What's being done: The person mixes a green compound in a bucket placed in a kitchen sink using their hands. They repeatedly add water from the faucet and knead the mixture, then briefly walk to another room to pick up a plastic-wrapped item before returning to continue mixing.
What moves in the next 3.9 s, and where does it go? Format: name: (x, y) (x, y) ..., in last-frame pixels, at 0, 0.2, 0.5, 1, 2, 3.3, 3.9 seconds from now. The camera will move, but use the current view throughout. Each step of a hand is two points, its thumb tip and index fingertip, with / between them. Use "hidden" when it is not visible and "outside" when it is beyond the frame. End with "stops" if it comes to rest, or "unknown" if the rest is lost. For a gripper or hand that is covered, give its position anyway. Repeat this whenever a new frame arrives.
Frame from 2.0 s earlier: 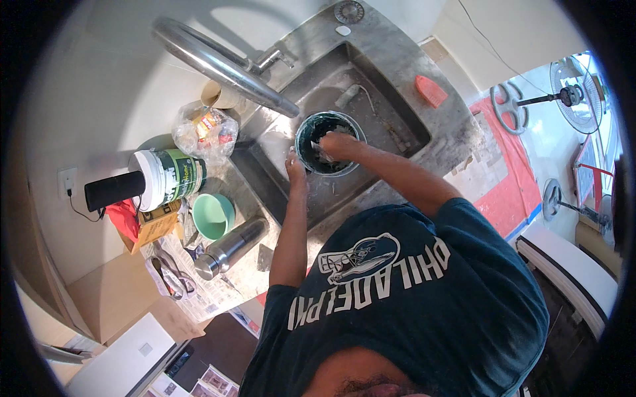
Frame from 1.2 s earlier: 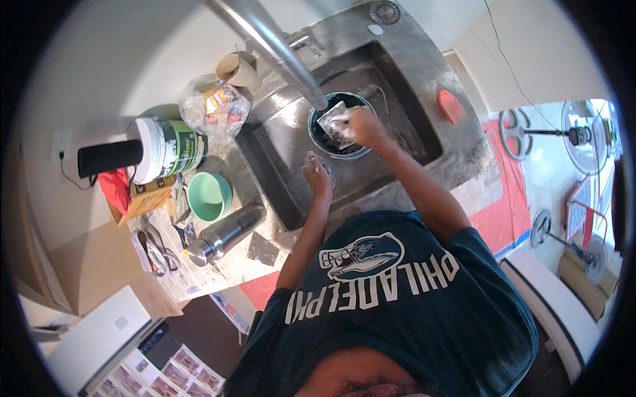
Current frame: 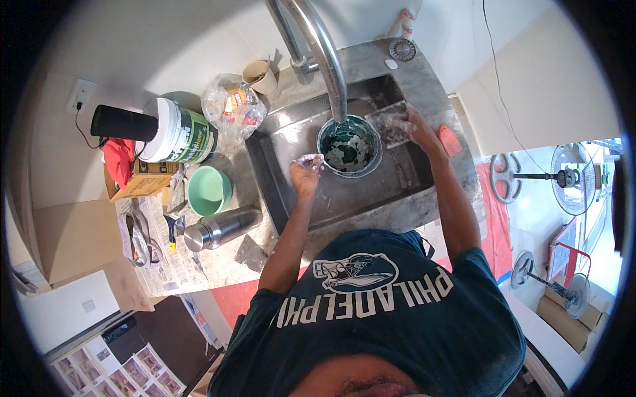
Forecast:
green paint bucket: (349, 146) (349, 146) (349, 146) (349, 146) (359, 156) (381, 162) (356, 167)
putty-covered flat metal scraper: (390, 125) (400, 145) (392, 155) (336, 154) (333, 192) (353, 198) (304, 188)
left hand: (319, 156)/(319, 158) (320, 155)/(321, 158) (306, 158)/(311, 159) (316, 157)/(318, 155) (335, 161)/(324, 162) (356, 169)/(348, 160) (295, 168)/(290, 175)
right hand: (392, 120)/(392, 109) (405, 140)/(404, 126) (395, 145)/(391, 136) (354, 150)/(351, 141) (355, 171)/(361, 171) (352, 166)/(359, 160) (331, 169)/(337, 161)

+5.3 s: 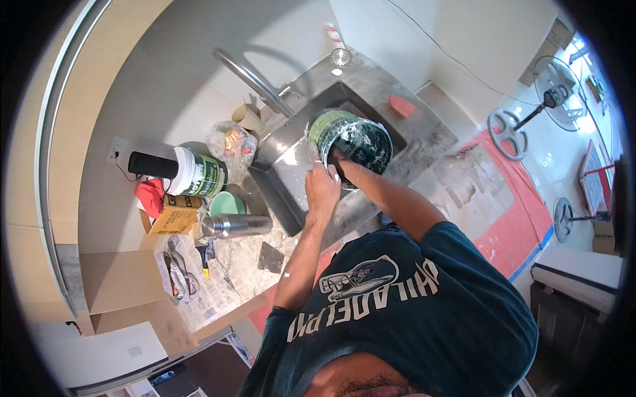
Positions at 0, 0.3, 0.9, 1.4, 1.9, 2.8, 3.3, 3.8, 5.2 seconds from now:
green paint bucket: (350, 145) (372, 163) (494, 232) (551, 260) (588, 232) (605, 146) hidden hidden hidden
left hand: (333, 166)/(312, 145) (340, 187)/(333, 172) (477, 242)/(480, 215) (551, 257)/(557, 241) (593, 222)/(598, 216) unknown
right hand: (317, 159)/(313, 151) (358, 152)/(349, 150) (486, 221)/(484, 210) (540, 241)/(542, 234) (575, 212)/(576, 210) (594, 138)/(594, 139) (605, 124)/(605, 125) unknown

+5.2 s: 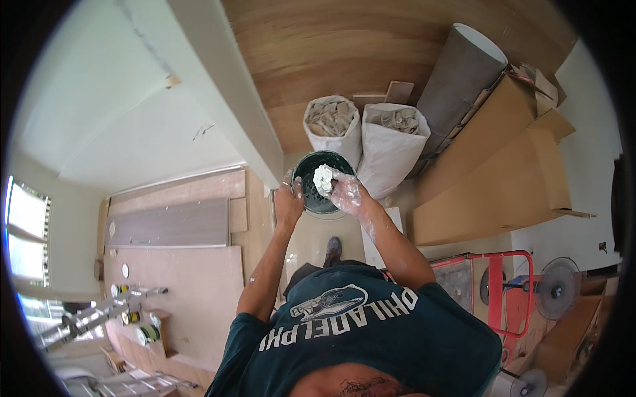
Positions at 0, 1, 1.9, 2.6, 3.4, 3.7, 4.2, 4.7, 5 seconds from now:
green paint bucket: (321, 182) (372, 136) (390, 391) outside (550, 358) (566, 344) (585, 311) (593, 315) hidden
left hand: (297, 181)/(291, 172) (350, 127)/(352, 118) (407, 377)/(416, 376) (477, 395)/(484, 392) (553, 350)/(558, 344) (570, 334)/(572, 330) (588, 303)/(589, 301) (596, 307)/(597, 307) unknown
right hand: (334, 171)/(325, 167) (397, 122)/(399, 116) (385, 380)/(392, 375) (453, 396)/(458, 391) (535, 354)/(535, 352) (556, 340)/(558, 337) (585, 312)/(586, 310) unknown

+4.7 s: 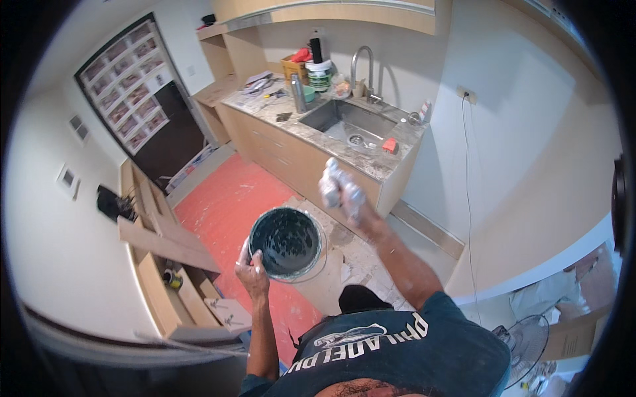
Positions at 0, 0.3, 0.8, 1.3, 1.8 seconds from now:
green paint bucket: (285, 243) (291, 150) (315, 109) (335, 111) (355, 121)
left hand: (258, 255)/(252, 239) (268, 159)/(263, 147) (297, 112)/(292, 109) (324, 116)/(319, 113) (345, 125)/(340, 125)
right hand: (335, 165)/(335, 191) (358, 123)/(359, 132) (350, 116)/(351, 122) (363, 117)/(367, 119) (359, 122)/(357, 121)

